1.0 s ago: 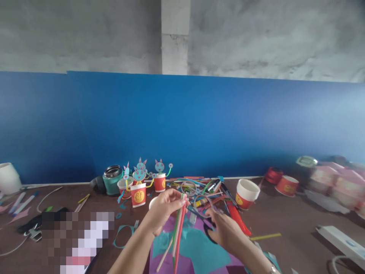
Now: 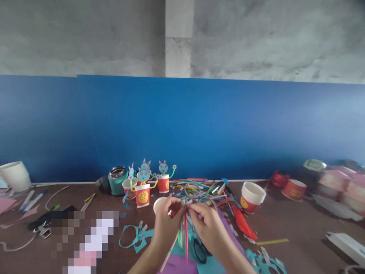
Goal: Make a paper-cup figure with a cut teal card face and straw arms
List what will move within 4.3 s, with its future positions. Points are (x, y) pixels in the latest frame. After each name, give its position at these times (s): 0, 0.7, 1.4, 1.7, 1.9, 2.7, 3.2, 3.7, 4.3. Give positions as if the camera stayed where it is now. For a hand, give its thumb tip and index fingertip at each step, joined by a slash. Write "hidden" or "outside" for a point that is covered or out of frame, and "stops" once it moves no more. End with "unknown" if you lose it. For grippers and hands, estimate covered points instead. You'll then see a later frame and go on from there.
bunch of colored straws: (184, 229) (183, 227) (193, 221) (196, 220) (201, 224) (193, 225) (187, 225) (185, 225) (181, 224)
left hand: (185, 206)/(183, 208) (182, 204)/(180, 204) (193, 218)/(189, 208) (192, 218)/(191, 215) (192, 220)/(190, 212) (185, 204)/(185, 213) (182, 201)/(182, 214) (183, 201)/(177, 218) (183, 199)/(174, 216)
right hand: (189, 206)/(185, 216) (188, 208)/(180, 207) (198, 193)/(196, 200) (197, 196)/(197, 195) (195, 205)/(197, 206) (188, 209)/(188, 208) (182, 209)/(182, 206) (179, 216)/(179, 203) (199, 214)/(202, 211)

